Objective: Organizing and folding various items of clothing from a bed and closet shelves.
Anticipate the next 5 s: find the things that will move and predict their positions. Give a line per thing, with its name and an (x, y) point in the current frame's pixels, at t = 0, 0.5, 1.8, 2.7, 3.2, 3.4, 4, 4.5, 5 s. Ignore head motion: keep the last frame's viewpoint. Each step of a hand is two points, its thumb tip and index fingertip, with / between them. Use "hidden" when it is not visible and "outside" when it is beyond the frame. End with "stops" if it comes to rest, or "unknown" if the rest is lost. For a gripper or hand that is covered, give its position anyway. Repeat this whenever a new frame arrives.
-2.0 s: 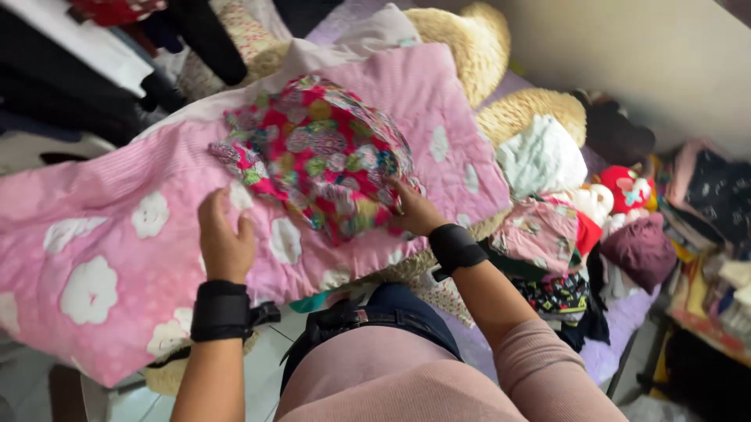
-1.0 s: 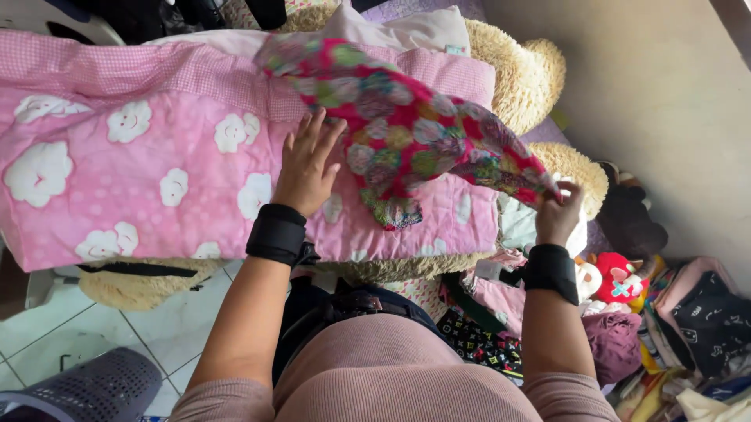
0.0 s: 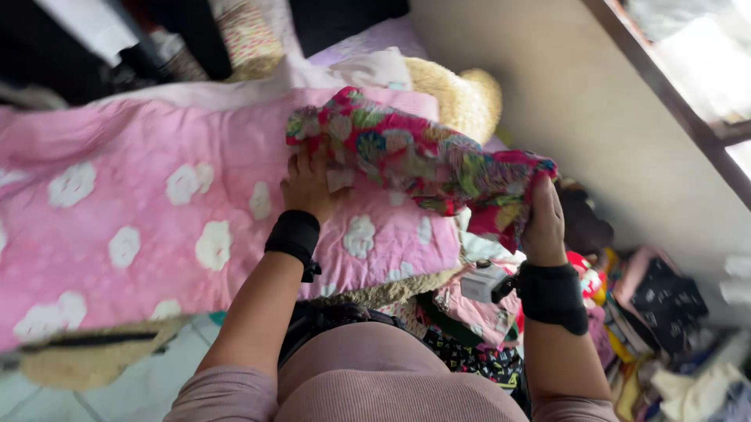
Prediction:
pink floral garment: (422, 162) (408, 164) (427, 180) (415, 201) (359, 20) (341, 26) (313, 187) (319, 185) (323, 184)
left hand: (348, 192)/(322, 141) (291, 109)/(294, 105) (297, 188)/(295, 163) (292, 220)/(302, 207) outside (11, 88)/outside (173, 313)/(175, 299) (251, 180)/(244, 174) (224, 153)/(210, 164)
right hand: (512, 196)/(522, 170) (517, 154)/(519, 154) (528, 242)/(533, 205) (515, 280)/(524, 251) unknown

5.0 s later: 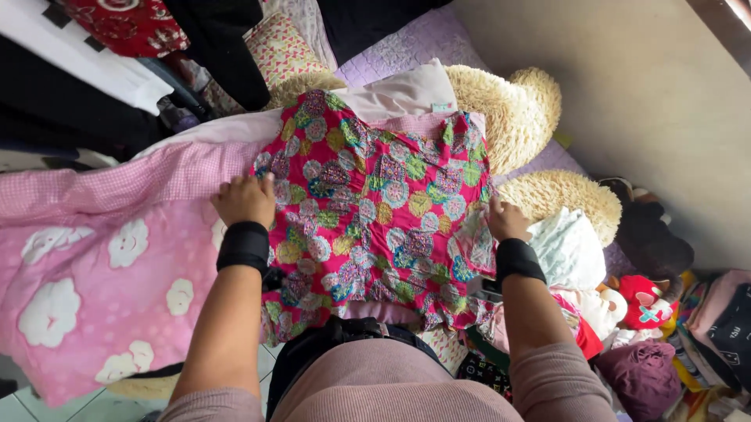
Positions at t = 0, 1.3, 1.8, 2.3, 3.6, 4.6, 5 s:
pink floral garment: (373, 213) (512, 37) (409, 169) (403, 188) (410, 203) (427, 196) (427, 217)
left hand: (275, 183)/(260, 192) outside (251, 194)/(256, 184) (300, 223)/(297, 207) (481, 250)/(487, 240) (384, 152)/(382, 146) (377, 125)/(381, 110)
right hand: (491, 200)/(503, 202) outside (560, 263)/(556, 247) (512, 254)/(517, 244) (520, 264)/(532, 261) (511, 183)/(511, 166) (510, 176)/(508, 143)

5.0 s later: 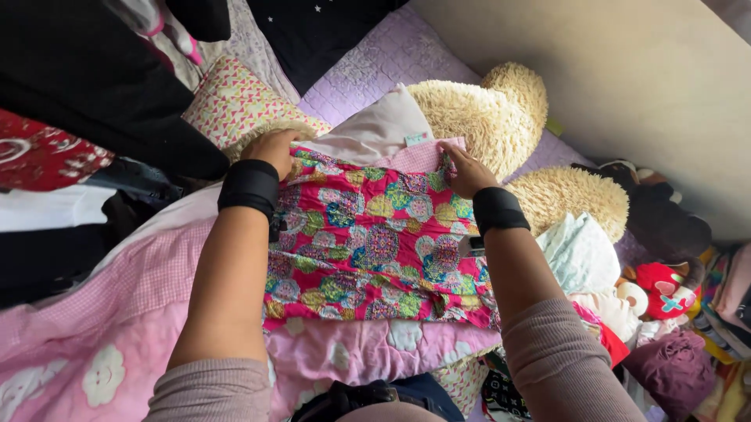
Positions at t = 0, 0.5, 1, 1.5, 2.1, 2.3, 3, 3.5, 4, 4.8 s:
pink floral garment: (370, 240) (371, 236) (334, 287) (321, 296) (339, 280) (336, 280) (322, 292) (351, 301) (404, 331) (399, 314)
left hand: (296, 156)/(297, 138) (266, 130)/(261, 124) (204, 261)/(201, 253) (187, 324)/(183, 316) (203, 306)/(189, 293) (199, 309)/(186, 306) (181, 329)/(150, 347) (220, 332)/(218, 317) (376, 391)/(390, 362) (319, 321)/(303, 314)
right hand: (450, 178)/(441, 145) (477, 192)/(488, 186) (481, 270)/(480, 266) (461, 330)/(446, 327) (450, 336)/(443, 319) (451, 335)/(446, 323) (397, 326)/(389, 313) (276, 325)/(285, 283) (436, 312)/(402, 286) (372, 330)/(382, 290)

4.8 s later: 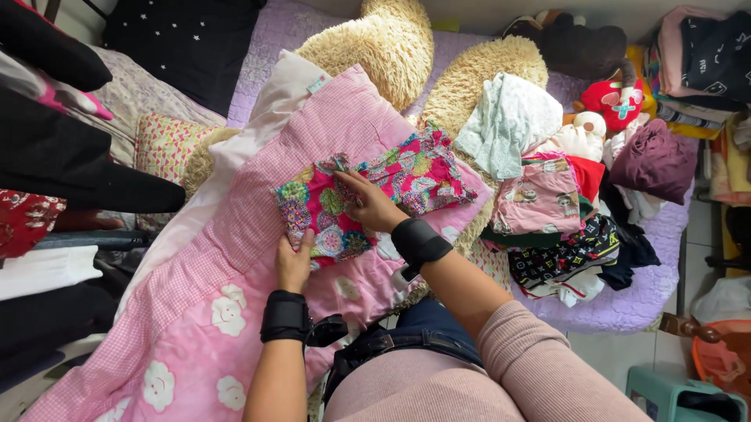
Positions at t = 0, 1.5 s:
pink floral garment: (370, 193) (350, 200)
left hand: (312, 232)/(301, 238) (318, 218)/(301, 215)
right hand: (350, 211)/(336, 172) (386, 204)/(386, 162)

